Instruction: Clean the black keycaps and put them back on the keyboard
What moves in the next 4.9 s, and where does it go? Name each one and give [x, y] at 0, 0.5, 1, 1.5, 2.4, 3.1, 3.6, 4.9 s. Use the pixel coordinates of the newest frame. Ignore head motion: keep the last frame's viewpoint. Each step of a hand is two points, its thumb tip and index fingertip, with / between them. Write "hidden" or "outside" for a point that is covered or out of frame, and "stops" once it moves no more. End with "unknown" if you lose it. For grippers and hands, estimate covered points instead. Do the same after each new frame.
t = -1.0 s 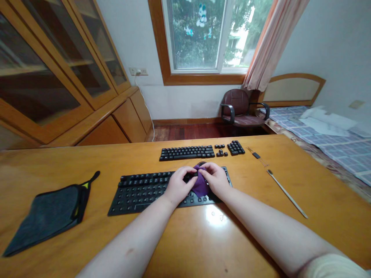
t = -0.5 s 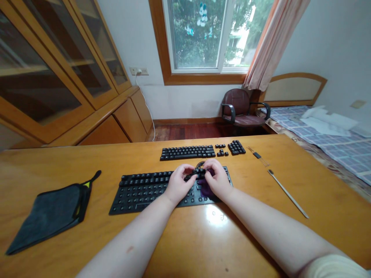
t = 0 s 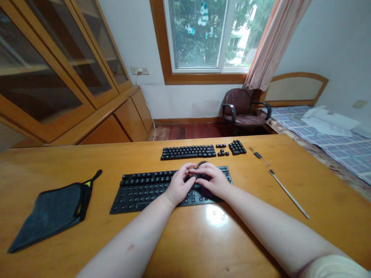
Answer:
purple cloth: [206, 189] [209, 186] [246, 185] [239, 197] [241, 203] [240, 195] [259, 165] [251, 153]
black keycap: [195, 174] [196, 172] [235, 162] [218, 175] [215, 174] stops
left hand: [194, 178]/[196, 166] [194, 175]/[195, 165] [197, 178]/[203, 176] stops
right hand: [197, 180]/[193, 172] [199, 176]/[200, 172] [237, 166]/[237, 159] [220, 176]/[216, 173] [221, 177]/[218, 175] [229, 168]/[229, 169] [247, 144]/[249, 146] [233, 142]/[235, 142]

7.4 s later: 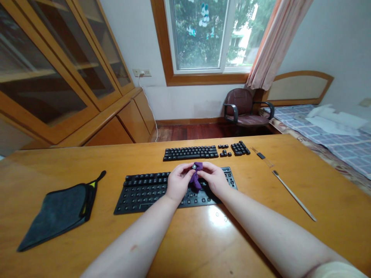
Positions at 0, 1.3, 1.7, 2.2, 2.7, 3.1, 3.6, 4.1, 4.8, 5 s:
purple cloth: [197, 177] [196, 178] [198, 178] [198, 179] [198, 180] [199, 180] [199, 179] [201, 181] [201, 180] [203, 184]
black keycap: [194, 166] [192, 166] [195, 167] [195, 169] [195, 170] [197, 169] [197, 169] [196, 173] [197, 171] [199, 171]
right hand: [198, 173]/[196, 166] [199, 171]/[196, 169] [200, 169]/[200, 166] [199, 171]/[197, 168] [199, 171]/[199, 170] [200, 171]/[199, 172] [201, 169]/[200, 169] [198, 172]/[199, 165] [201, 168]/[201, 161] [207, 169]/[204, 166]

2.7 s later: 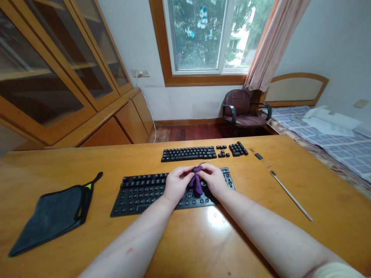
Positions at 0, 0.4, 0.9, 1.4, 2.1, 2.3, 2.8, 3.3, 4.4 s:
purple cloth: [197, 181] [197, 181] [197, 180] [199, 182] [199, 181] [201, 185] [203, 191] hidden hidden
black keycap: [194, 171] [195, 170] [195, 170] [195, 174] [195, 172] [198, 172] [195, 176] [224, 172] [221, 175]
left hand: [193, 173]/[194, 167] [195, 174]/[194, 168] [195, 173]/[196, 167] [193, 175]/[195, 170] [194, 174]/[195, 169] [193, 172]/[192, 164] [193, 177]/[190, 166] [202, 184]/[206, 181] [201, 184]/[204, 172]
right hand: [197, 172]/[197, 171] [198, 171]/[198, 172] [199, 170]/[198, 170] [196, 173]/[197, 166] [199, 169]/[199, 162] [205, 170]/[202, 166] [197, 179]/[189, 174] [226, 172]/[224, 170] [225, 176]/[224, 175]

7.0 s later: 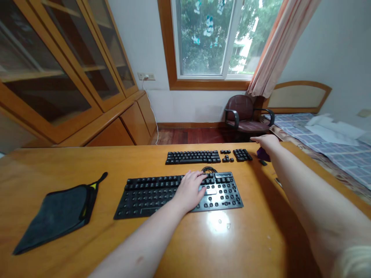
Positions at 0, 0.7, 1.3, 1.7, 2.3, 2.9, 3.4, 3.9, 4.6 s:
purple cloth: hidden [219, 198] [216, 187] [214, 186] [214, 183] [200, 175] [211, 175] [211, 177] [211, 180]
black keycap: hidden [201, 176] [197, 172] [197, 172] [198, 172] [202, 175] [204, 180] [206, 183] [205, 185]
left hand: [205, 187]/[208, 177] [201, 179]/[202, 174] [196, 176]/[196, 171] [196, 176]/[197, 171] [197, 177]/[198, 172] [200, 180]/[202, 174] [202, 183]/[206, 178] [203, 186]/[206, 182] [202, 188]/[205, 183]

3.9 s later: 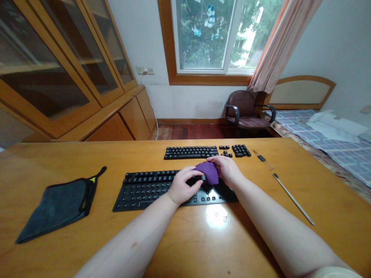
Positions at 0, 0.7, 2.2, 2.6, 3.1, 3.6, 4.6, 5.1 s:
purple cloth: [209, 171] [208, 175] [199, 180] stops
black keycap: [203, 178] [203, 180] [196, 171] stops
left hand: [200, 180]/[203, 176] [199, 182]/[202, 177] [195, 173]/[198, 168] [196, 174]/[197, 166] [194, 171]/[198, 165] [195, 171]/[195, 163] [196, 170]/[194, 163] [196, 172]/[196, 165]
right hand: [212, 159]/[208, 161] [210, 163]/[214, 167] [199, 175]/[199, 169] [202, 171]/[200, 169] [201, 171]/[199, 168] [202, 170]/[200, 164] [201, 171]/[199, 170] [201, 170]/[199, 167]

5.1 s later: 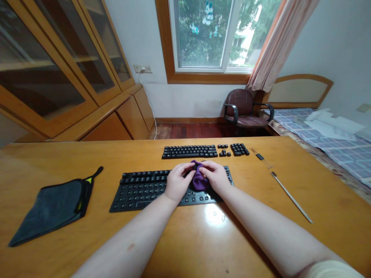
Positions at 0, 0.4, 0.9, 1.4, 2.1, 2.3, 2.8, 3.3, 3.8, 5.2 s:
purple cloth: [199, 178] [200, 180] [199, 180] [203, 184] [227, 184] [246, 192] [251, 193] [249, 194] stops
black keycap: [194, 168] [195, 170] [193, 170] [192, 165] [217, 156] [231, 161] [229, 173] stops
left hand: [194, 171]/[194, 165] [193, 174]/[197, 168] [192, 172]/[196, 167] [190, 167]/[192, 160] [194, 174]/[198, 166] [194, 172]/[200, 170] stops
right hand: [199, 169]/[197, 166] [198, 170]/[199, 171] [198, 167]/[201, 169] [206, 167]/[203, 169] [216, 162]/[216, 155] [232, 164]/[231, 159] [233, 174]/[230, 172] [231, 175]/[228, 172] [231, 175]/[228, 172] [229, 174]/[226, 168]

